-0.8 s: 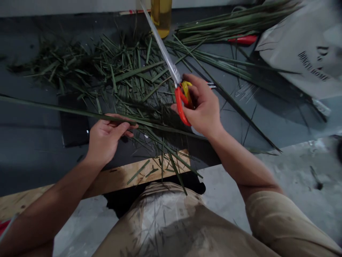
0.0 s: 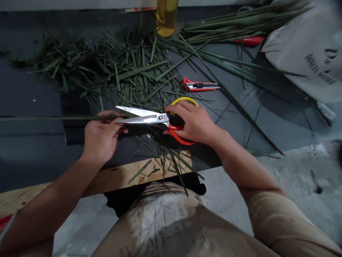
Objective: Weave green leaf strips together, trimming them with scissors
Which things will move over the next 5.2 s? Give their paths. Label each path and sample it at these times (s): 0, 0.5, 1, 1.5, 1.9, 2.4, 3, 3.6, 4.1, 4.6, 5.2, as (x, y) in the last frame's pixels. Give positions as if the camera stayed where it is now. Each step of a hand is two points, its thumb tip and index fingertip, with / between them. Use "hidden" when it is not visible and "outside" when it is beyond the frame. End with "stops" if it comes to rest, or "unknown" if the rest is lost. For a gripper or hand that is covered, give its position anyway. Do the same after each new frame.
scissors with red and yellow handles: (161, 119) (159, 121) (158, 123) (158, 123) (157, 123) (157, 124) (156, 125) (153, 129) (156, 124) stops
left hand: (127, 118)/(117, 117) (133, 123)/(122, 123) (133, 129)/(124, 126) (134, 127)/(126, 125) (135, 124)/(126, 125) (134, 127)/(130, 126) (135, 130)/(135, 130) (141, 134)/(140, 138) (132, 129)/(131, 126) unknown
right hand: (164, 131)/(164, 112) (165, 132)/(161, 115) (164, 133)/(160, 116) (163, 135)/(160, 116) (163, 134)/(159, 117) (164, 135)/(159, 117) (161, 137)/(158, 118) (158, 140)/(155, 122) (160, 138)/(158, 117) stops

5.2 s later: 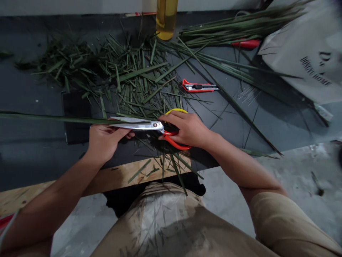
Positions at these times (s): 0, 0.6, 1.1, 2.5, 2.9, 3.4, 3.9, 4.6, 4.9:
long green leaf strip: (88, 121) (88, 119) (88, 119) (87, 118) (90, 122) (89, 123) (90, 123) (89, 127) (91, 129)
left hand: (132, 126)/(130, 129) (133, 126)/(132, 129) (133, 126)/(134, 128) (130, 124)/(125, 123) (132, 128)/(126, 127) (133, 128)/(128, 127) (134, 130)/(128, 128) (139, 133)/(135, 132) (142, 135)/(138, 136)
right hand: (159, 138)/(157, 120) (161, 134)/(158, 122) (158, 137)/(158, 121) (160, 138)/(160, 118) (159, 141)/(159, 120) (159, 141)/(160, 122) (159, 142)/(159, 121) (157, 146)/(157, 124) (154, 147)/(155, 125)

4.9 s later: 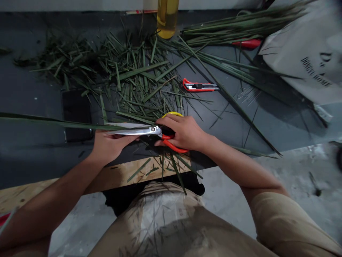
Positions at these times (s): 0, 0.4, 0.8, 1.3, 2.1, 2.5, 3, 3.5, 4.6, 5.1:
scissors with red and yellow handles: (153, 130) (158, 124) (158, 124) (158, 124) (158, 124) (157, 127) (159, 122) (157, 128) stops
long green leaf strip: (90, 126) (83, 111) (88, 115) (87, 117) (87, 118) (90, 120) (90, 111) (95, 117) (101, 117) (107, 118)
left hand: (142, 133)/(137, 134) (133, 126)/(129, 124) (130, 123)/(123, 122) (129, 123)/(123, 123) (132, 125)/(126, 124) (135, 128)/(129, 127) (123, 117)/(119, 119) (132, 127)/(131, 128) (126, 123)/(123, 125) (129, 125)/(125, 126)
right hand: (154, 146)/(154, 124) (158, 139)/(159, 120) (159, 137)/(160, 119) (159, 137)/(159, 120) (159, 136)/(161, 123) (158, 140)/(159, 125) (159, 135)/(162, 122) (157, 141)/(158, 125) (159, 138)/(159, 120) (158, 140)/(158, 122)

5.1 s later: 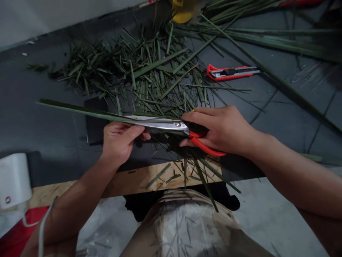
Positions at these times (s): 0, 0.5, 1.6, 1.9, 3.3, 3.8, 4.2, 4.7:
long green leaf strip: (120, 119) (129, 116) (129, 120) (137, 123) (143, 123) (147, 124) (147, 121) (151, 124)
left hand: (145, 126)/(141, 127) (142, 120)/(142, 125) (146, 123)/(140, 129) (151, 126)/(149, 130) (149, 123)/(145, 127) (149, 122)/(144, 125) (138, 114)/(129, 122) (148, 120)/(140, 127)

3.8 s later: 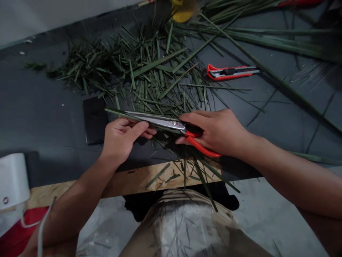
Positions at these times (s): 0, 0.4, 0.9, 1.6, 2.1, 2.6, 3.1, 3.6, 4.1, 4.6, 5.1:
scissors with red and yellow handles: (175, 124) (176, 123) (174, 125) (177, 119) (182, 120) (191, 100) (197, 92) (192, 102) (193, 104) (170, 132) (183, 118)
long green leaf strip: (147, 124) (146, 121) (150, 124) (140, 114) (133, 115) (118, 110) (101, 112) (108, 118) (108, 120) (119, 131) (106, 122)
left hand: (149, 121)/(143, 125) (137, 114)/(128, 122) (147, 120)/(140, 127) (128, 105)/(123, 112) (144, 115)/(139, 117) (138, 113)/(135, 115) (135, 112)/(133, 114) (146, 122)/(143, 125) (148, 125)/(148, 127) (170, 140)/(166, 137) (143, 122)/(133, 119)
right hand: (176, 139)/(179, 122) (177, 139)/(179, 121) (174, 145)/(177, 124) (179, 136)/(177, 121) (186, 140)/(177, 123) (191, 125)/(183, 108) (193, 122)/(186, 98) (189, 127)/(185, 107) (186, 134)/(185, 110) (179, 142)/(169, 128) (183, 133)/(184, 110)

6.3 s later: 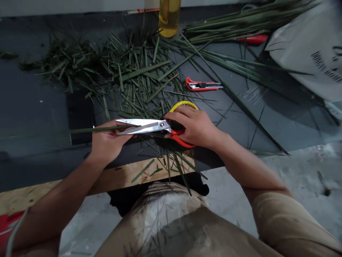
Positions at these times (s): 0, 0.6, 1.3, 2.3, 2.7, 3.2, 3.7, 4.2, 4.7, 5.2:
scissors with red and yellow handles: (162, 125) (162, 126) (162, 126) (161, 129) (161, 129) (159, 130) (157, 132) (163, 126) (160, 128) (160, 129)
long green leaf strip: (96, 129) (96, 128) (95, 128) (94, 129) (94, 128) (94, 128) (95, 128) (93, 118) (91, 123) (91, 125)
left hand: (137, 131)/(131, 127) (136, 130)/(131, 129) (135, 131)/(134, 128) (139, 133)/(138, 133) (140, 133)/(140, 135) (141, 134)/(140, 133) (146, 138)/(146, 135) (135, 128)/(129, 126) (137, 130)/(129, 129) (138, 132)/(131, 131)
right hand: (164, 135)/(163, 118) (164, 138)/(163, 119) (164, 139)/(163, 120) (163, 142)/(162, 124) (162, 141)/(162, 124) (160, 142)/(161, 124) (159, 144)/(159, 127) (163, 140)/(164, 121) (161, 142)/(162, 123) (162, 142)/(162, 125)

